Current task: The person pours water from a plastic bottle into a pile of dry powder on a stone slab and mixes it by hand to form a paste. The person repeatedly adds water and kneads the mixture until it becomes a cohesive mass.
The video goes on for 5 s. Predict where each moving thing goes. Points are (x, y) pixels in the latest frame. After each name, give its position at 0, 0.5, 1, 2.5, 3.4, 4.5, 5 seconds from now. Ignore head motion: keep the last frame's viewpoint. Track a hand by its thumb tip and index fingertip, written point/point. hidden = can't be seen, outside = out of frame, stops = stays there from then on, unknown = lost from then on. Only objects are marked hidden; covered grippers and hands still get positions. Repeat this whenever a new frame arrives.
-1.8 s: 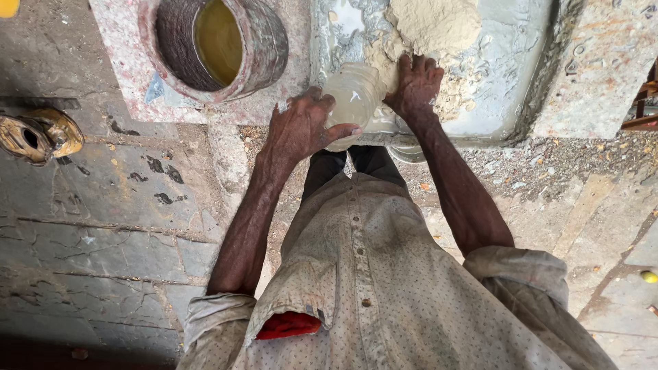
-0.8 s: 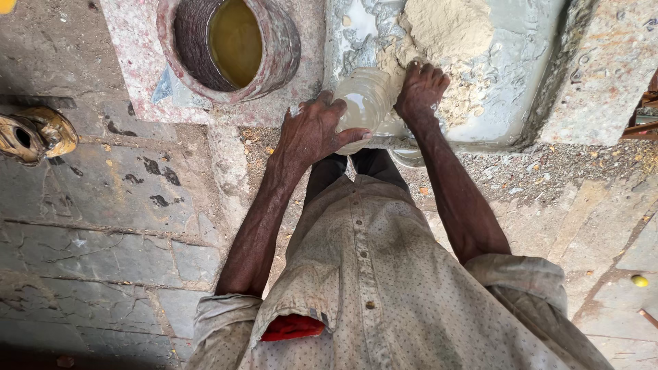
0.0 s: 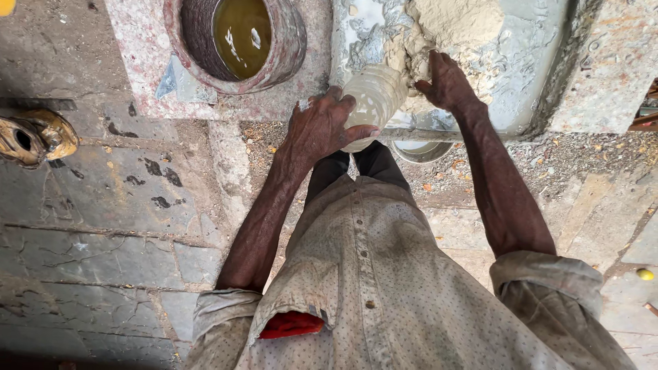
clear ribbed plastic bottle: (371, 103) (369, 106) (378, 104) (382, 101) (389, 97) (430, 104) (445, 101)
beige mound of powder paste: (450, 36) (446, 36) (454, 34) (455, 42) (456, 43) (456, 31) (481, 22)
left hand: (375, 136)/(347, 110) (374, 138)/(347, 109) (378, 138)/(354, 112) (385, 133)/(358, 107) (390, 131)/(365, 104) (434, 137)/(401, 96) (485, 117)/(449, 65)
right hand: (415, 89)/(429, 63) (417, 81)/(414, 67) (430, 88)/(423, 60) (429, 89)/(437, 80) (461, 79)/(469, 70) (478, 58)/(477, 52) (514, 30)/(480, 10)

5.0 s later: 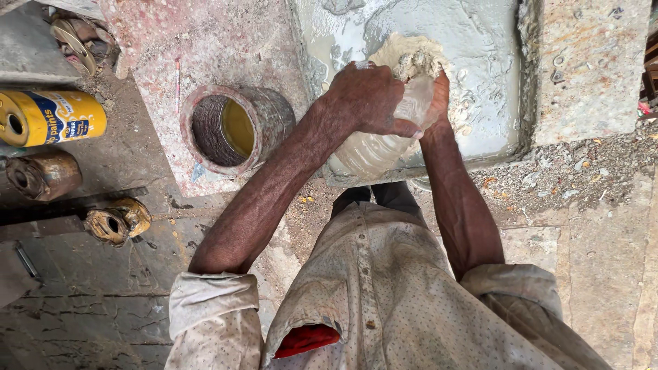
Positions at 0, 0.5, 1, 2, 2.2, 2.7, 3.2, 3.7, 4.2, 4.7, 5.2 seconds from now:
clear ribbed plastic bottle: (382, 134) (365, 148) (359, 153) (357, 156) (353, 156) (349, 155) (354, 156) (355, 153) (360, 147) (374, 153) (375, 148)
beige mound of powder paste: (411, 64) (398, 94) (406, 90) (409, 95) (411, 93) (405, 95) (404, 95) (408, 96) (396, 96) (393, 83) (390, 94)
left hand: (417, 139)/(380, 105) (365, 175)/(349, 151) (363, 181)/(345, 155) (360, 184)/(345, 160) (357, 185)/(341, 162) (355, 182)/(338, 161) (359, 182)/(341, 160) (360, 181)/(341, 156) (363, 174)/(345, 150) (402, 158)/(366, 132) (385, 166)/(357, 148)
right hand: (440, 62)/(408, 55) (419, 78)/(419, 79) (413, 71)/(432, 55) (419, 101)/(439, 62) (430, 88)/(447, 54) (411, 92)/(435, 60) (428, 86)/(437, 52) (432, 98)/(435, 87) (420, 112)/(421, 99) (421, 73)/(400, 74) (401, 82)/(402, 74)

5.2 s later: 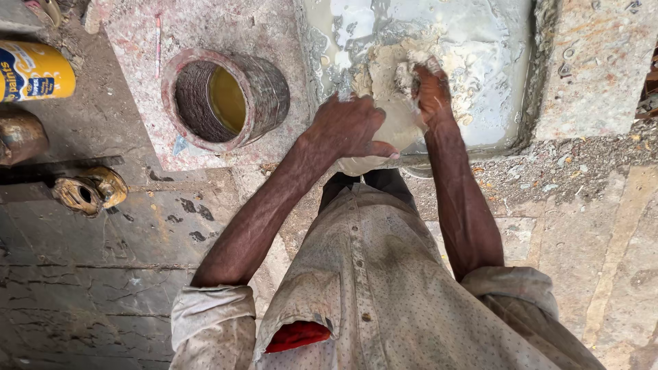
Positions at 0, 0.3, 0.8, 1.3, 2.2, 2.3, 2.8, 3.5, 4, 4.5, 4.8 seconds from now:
clear ribbed plastic bottle: (382, 134) (369, 138) (373, 151) (348, 141) (383, 149) (380, 144) (333, 143) (347, 140) (279, 164) (285, 140) (284, 138)
beige mound of powder paste: (399, 74) (400, 79) (390, 67) (387, 82) (399, 64) (395, 64) (382, 81) (398, 80) (395, 80) (402, 74) (407, 72)
left hand: (393, 154)/(362, 131) (384, 161)/(360, 134) (409, 158)/(374, 124) (363, 165)/(342, 136) (425, 143)/(383, 104) (409, 151)/(372, 128) (356, 177)/(335, 148) (364, 165)/(341, 137) (307, 180)/(286, 171) (315, 150)/(296, 147) (319, 147)/(300, 142)
right hand: (413, 63)/(414, 53) (427, 66)/(428, 57) (422, 68)/(400, 68) (409, 62)/(403, 56) (428, 67)/(404, 74) (427, 67)/(409, 76) (412, 52)/(399, 55) (425, 66)/(426, 62) (425, 67)/(431, 55) (433, 66)/(440, 62) (436, 67)/(444, 62)

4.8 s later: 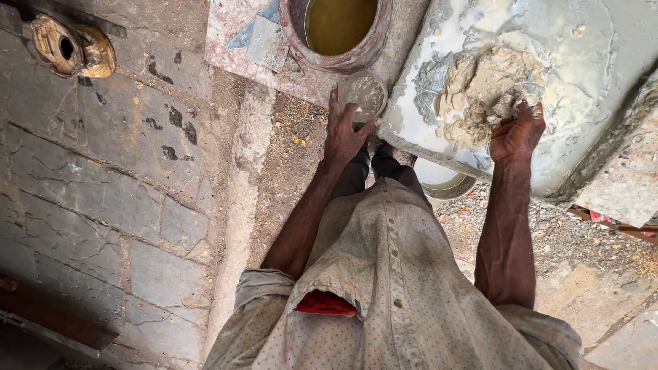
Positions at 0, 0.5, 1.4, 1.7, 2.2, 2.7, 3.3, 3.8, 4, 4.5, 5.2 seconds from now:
clear ribbed plastic bottle: (362, 98) (360, 99) (360, 99) (360, 99) (360, 99) (360, 99) (374, 111) (476, 156) (484, 160) (480, 154) (417, 140)
beige mound of powder paste: (486, 92) (489, 90) (487, 94) (488, 92) (483, 92) (479, 92) (480, 93) (508, 83) (522, 85) (515, 96) (497, 112)
left hand: (379, 123)/(358, 108) (365, 91)/(365, 68) (342, 96)/(341, 89) (279, 141)/(267, 116) (288, 140)/(278, 123) (348, 134)/(332, 100) (373, 144)/(356, 120) (511, 167)/(487, 133) (517, 163)/(505, 122) (481, 172)/(470, 139) (411, 166)/(395, 139)
right hand: (518, 103)/(523, 102) (524, 103)/(526, 105) (523, 108)/(531, 107) (525, 103)/(532, 97) (527, 102)/(534, 96) (534, 101)/(548, 97) (541, 95)/(537, 94) (537, 97)/(518, 91) (547, 101)/(529, 82) (559, 96)/(533, 87) (547, 108)/(556, 102)

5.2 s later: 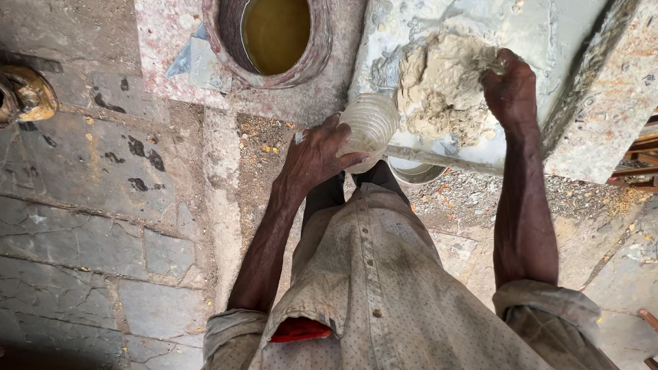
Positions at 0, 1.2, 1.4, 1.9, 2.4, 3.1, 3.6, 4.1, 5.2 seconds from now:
clear ribbed plastic bottle: (366, 132) (372, 133) (371, 129) (379, 116) (384, 130) (397, 136) (399, 130) (397, 133) (396, 128)
beige mound of powder paste: (445, 85) (431, 78) (437, 80) (437, 79) (443, 77) (438, 84) (433, 75) (438, 80) (469, 78)
left hand: (366, 157)/(345, 133) (370, 159)/(353, 131) (372, 158)/(355, 132) (377, 149)/(363, 118) (382, 162)/(367, 134) (393, 160)/(378, 131) (393, 162)/(379, 131) (393, 161)/(378, 132) (391, 156)/(367, 137)
right hand: (490, 73)/(498, 66) (448, 83)/(438, 37) (451, 79)/(446, 45) (455, 93)/(441, 55) (469, 88)/(477, 36) (461, 76)/(466, 43) (449, 90)/(451, 50) (440, 71)/(438, 45) (441, 129)/(443, 95)

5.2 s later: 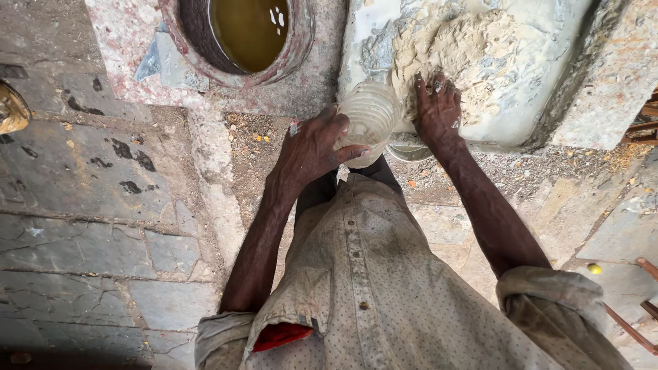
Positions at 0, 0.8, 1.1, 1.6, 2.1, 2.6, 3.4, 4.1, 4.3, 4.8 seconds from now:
clear ribbed plastic bottle: (367, 123) (366, 118) (367, 120) (368, 117) (369, 126) (373, 118) (384, 117) (388, 116) (388, 112) (385, 102)
beige mound of powder paste: (447, 60) (444, 58) (445, 59) (445, 54) (454, 60) (449, 61) (441, 59) (443, 72) (447, 72) (435, 76)
left hand: (365, 153)/(340, 134) (366, 150)/(342, 129) (367, 150)/(343, 131) (367, 148)/(345, 126) (372, 151)/(348, 128) (372, 148)/(349, 127) (383, 150)/(360, 125) (382, 146)/(361, 120) (380, 142)/(360, 116) (381, 135)/(358, 114)
right hand: (422, 114)/(422, 78) (430, 84)/(443, 47) (438, 75)/(436, 72) (422, 84)/(432, 72) (397, 81)/(393, 58) (417, 75)/(429, 63) (479, 67)/(507, 15) (473, 78)/(508, 29) (473, 90)/(506, 40) (460, 103)/(479, 52)

